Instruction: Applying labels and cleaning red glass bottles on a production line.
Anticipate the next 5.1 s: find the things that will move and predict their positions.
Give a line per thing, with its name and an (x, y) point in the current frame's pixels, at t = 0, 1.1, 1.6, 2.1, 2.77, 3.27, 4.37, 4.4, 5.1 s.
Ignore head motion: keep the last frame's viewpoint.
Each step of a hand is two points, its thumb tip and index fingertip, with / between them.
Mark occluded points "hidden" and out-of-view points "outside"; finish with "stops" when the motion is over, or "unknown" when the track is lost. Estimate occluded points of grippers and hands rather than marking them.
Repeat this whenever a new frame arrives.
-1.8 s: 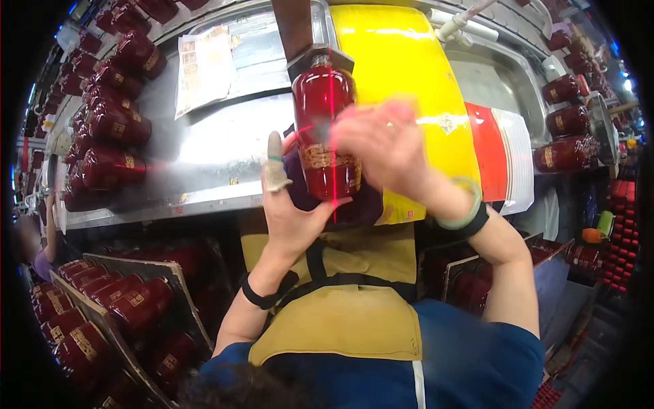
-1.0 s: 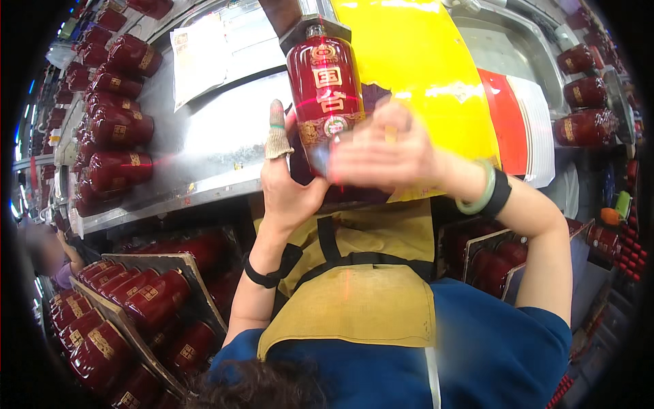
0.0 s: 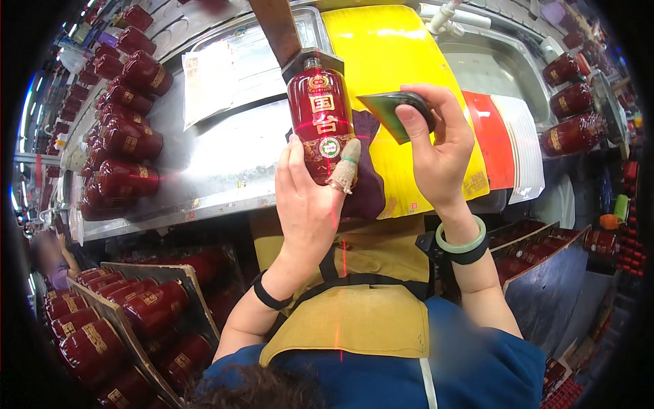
dark green scraper card: (393, 112) (395, 82) (339, 104) (388, 86) (323, 200) (316, 190) (353, 136) (353, 129) (347, 65)
left hand: (336, 184)/(349, 143) (353, 180)/(356, 139) (342, 185)/(293, 132) (352, 186)/(345, 140) (340, 180)/(303, 126) (332, 178)/(296, 131) (333, 183)/(305, 137) (334, 181)/(304, 136) (340, 185)/(289, 135)
right hand: (399, 109)/(409, 96) (395, 81)/(403, 64) (353, 106)/(350, 100) (389, 89)/(401, 72) (351, 177)/(339, 177) (346, 181)/(337, 179) (376, 144)/(367, 134) (370, 149)/(359, 141) (358, 75)/(351, 66)

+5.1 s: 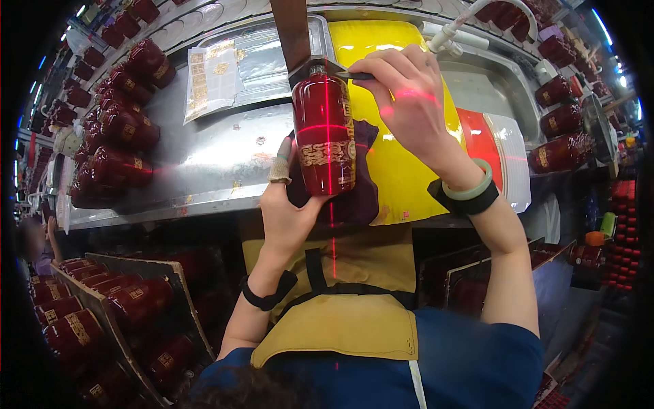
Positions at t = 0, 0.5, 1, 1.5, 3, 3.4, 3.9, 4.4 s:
dark green scraper card: (354, 76) (315, 184) (432, 100) hidden hidden (366, 130) stops
square gold character decal: (437, 129) (437, 129) (439, 119) (439, 114) (319, 132) (326, 128) (326, 125) (328, 123)
left hand: (334, 191)/(290, 139) (325, 185)/(310, 152) (317, 193)/(302, 142) (328, 200)/(285, 139) (304, 133)/(295, 120) (315, 120)/(306, 107) (310, 116)/(309, 108) (308, 114)/(312, 110)
right hand: (362, 86)/(357, 77) (344, 190)/(332, 189) (422, 103)/(424, 85) (438, 114)/(451, 113) (323, 122)/(352, 115) (329, 123)/(347, 127) (335, 117)/(350, 126) (337, 119)/(354, 126)

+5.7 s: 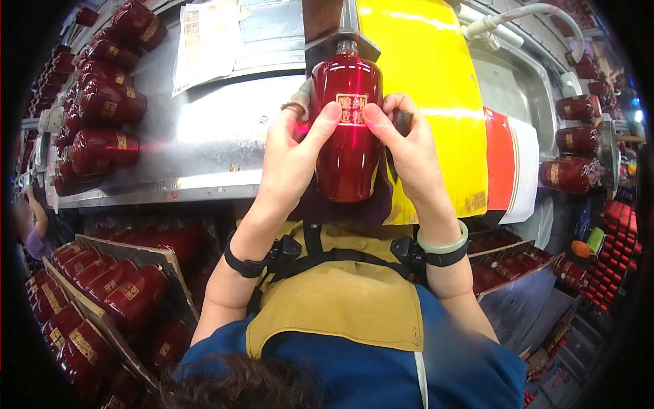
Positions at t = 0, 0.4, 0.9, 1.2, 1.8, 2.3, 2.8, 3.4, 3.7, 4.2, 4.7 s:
red glass bottle with gold decals: (346, 126) (345, 123) (345, 125) (346, 126) (346, 126) (347, 123) (344, 125) (340, 127) (340, 127) (345, 132) (133, 53)
dark green scraper card: (401, 124) (373, 168) (371, 172) (371, 173) (405, 132) (398, 121) (372, 89) (350, 101) (339, 108) (414, 35) (510, 122)
left hand: (336, 105)/(331, 90) (336, 111)/(324, 85) (336, 114)/(325, 85) (337, 111)/(328, 86) (314, 94)/(313, 75) (335, 101)/(315, 68) (358, 118)/(313, 70) (211, 153)/(248, 94) (206, 138)/(266, 94) (376, 100)/(351, 86) (150, 29)/(115, 43)
right hand: (365, 110)/(378, 114) (372, 149)/(374, 135) (368, 152)/(372, 138) (366, 150)/(374, 137) (380, 105)/(380, 103) (360, 116)/(377, 116) (385, 88)/(359, 56) (350, 110)/(331, 102) (369, 127)/(353, 123) (413, 35)/(427, 5) (517, 118)/(526, 98)

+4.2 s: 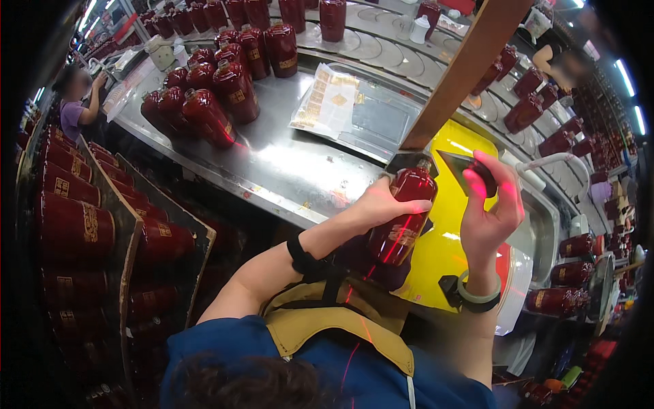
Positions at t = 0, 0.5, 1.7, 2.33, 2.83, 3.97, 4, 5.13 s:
red glass bottle with gold decals: (403, 215) (286, 73) hidden hidden hidden hidden hidden hidden
dark green scraper card: (465, 172) (507, 240) hidden hidden hidden hidden hidden hidden
red glass bottle with gold decals: (577, 245) (577, 245) (572, 251) (572, 236) (462, 241) (396, 213) (400, 215) (402, 211)
left hand: (429, 203)/(413, 189) (303, 64)/(271, 50) (285, 119)/(265, 101) (293, 121)/(282, 94) (430, 251)/(445, 190) (385, 232)/(371, 178) (384, 246)/(371, 183) (379, 247)/(383, 206)
right hand: (465, 171)/(476, 158) (512, 238)/(522, 225) (589, 242)/(591, 242) (588, 230)/(590, 236) (511, 219)/(507, 214) (491, 239)/(491, 238) (506, 248)/(507, 246) (487, 256)/(486, 243)

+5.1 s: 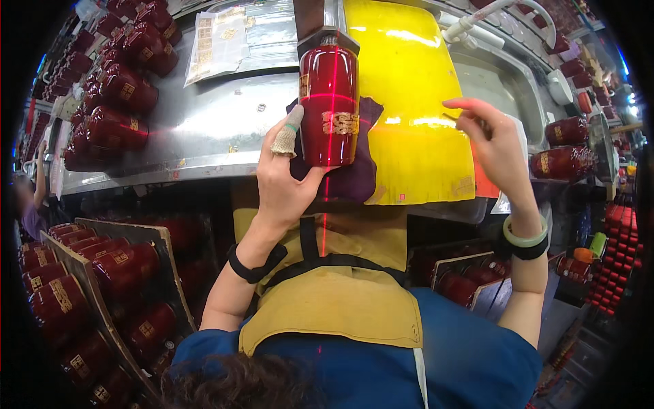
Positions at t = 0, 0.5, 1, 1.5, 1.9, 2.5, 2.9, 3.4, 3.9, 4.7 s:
dark green scraper card: hidden (373, 170) (390, 167) (387, 169) (382, 171) (382, 172) (382, 171) (381, 171) (385, 172) (401, 171)
thin gold strip decal: (450, 117) (331, 170) (341, 162) (336, 165) (336, 166) (335, 168) (336, 167) (336, 167) stops
left hand: (325, 158)/(302, 109) (333, 181)/(301, 116) (322, 159)/(300, 117) (319, 160)/(297, 119) (319, 162)/(296, 121) (316, 163)/(294, 122) (319, 162)/(295, 120) (320, 161)/(296, 118) (319, 171)/(312, 156) (312, 161)/(312, 157)
right hand: (464, 122)/(456, 107) (347, 174)/(354, 150) (359, 158)/(370, 159) (351, 163)/(362, 166) (351, 163)/(360, 167) (352, 166)/(361, 169) (351, 165)/(360, 169) (350, 165)/(361, 168) (348, 163)/(361, 167) (363, 165)/(374, 166)

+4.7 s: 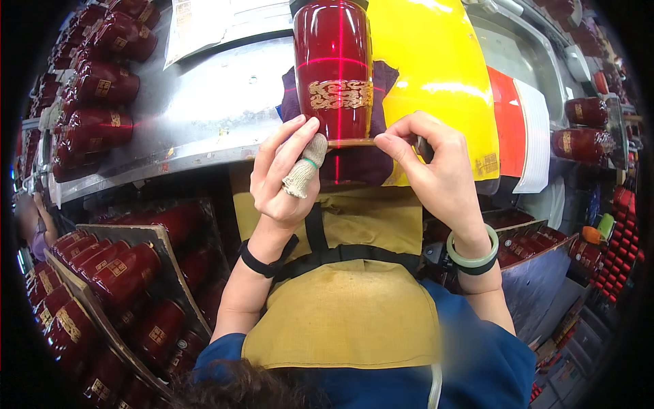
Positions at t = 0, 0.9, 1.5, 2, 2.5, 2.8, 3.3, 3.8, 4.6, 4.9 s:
left hand: (316, 139)/(316, 135) (313, 144)/(306, 132) (321, 144)/(303, 121) (312, 142)/(306, 124) (328, 140)/(320, 121) (316, 142)/(307, 123) (319, 142)/(300, 118) (315, 144)/(296, 118) (316, 144)/(304, 127) (341, 141)/(340, 123)

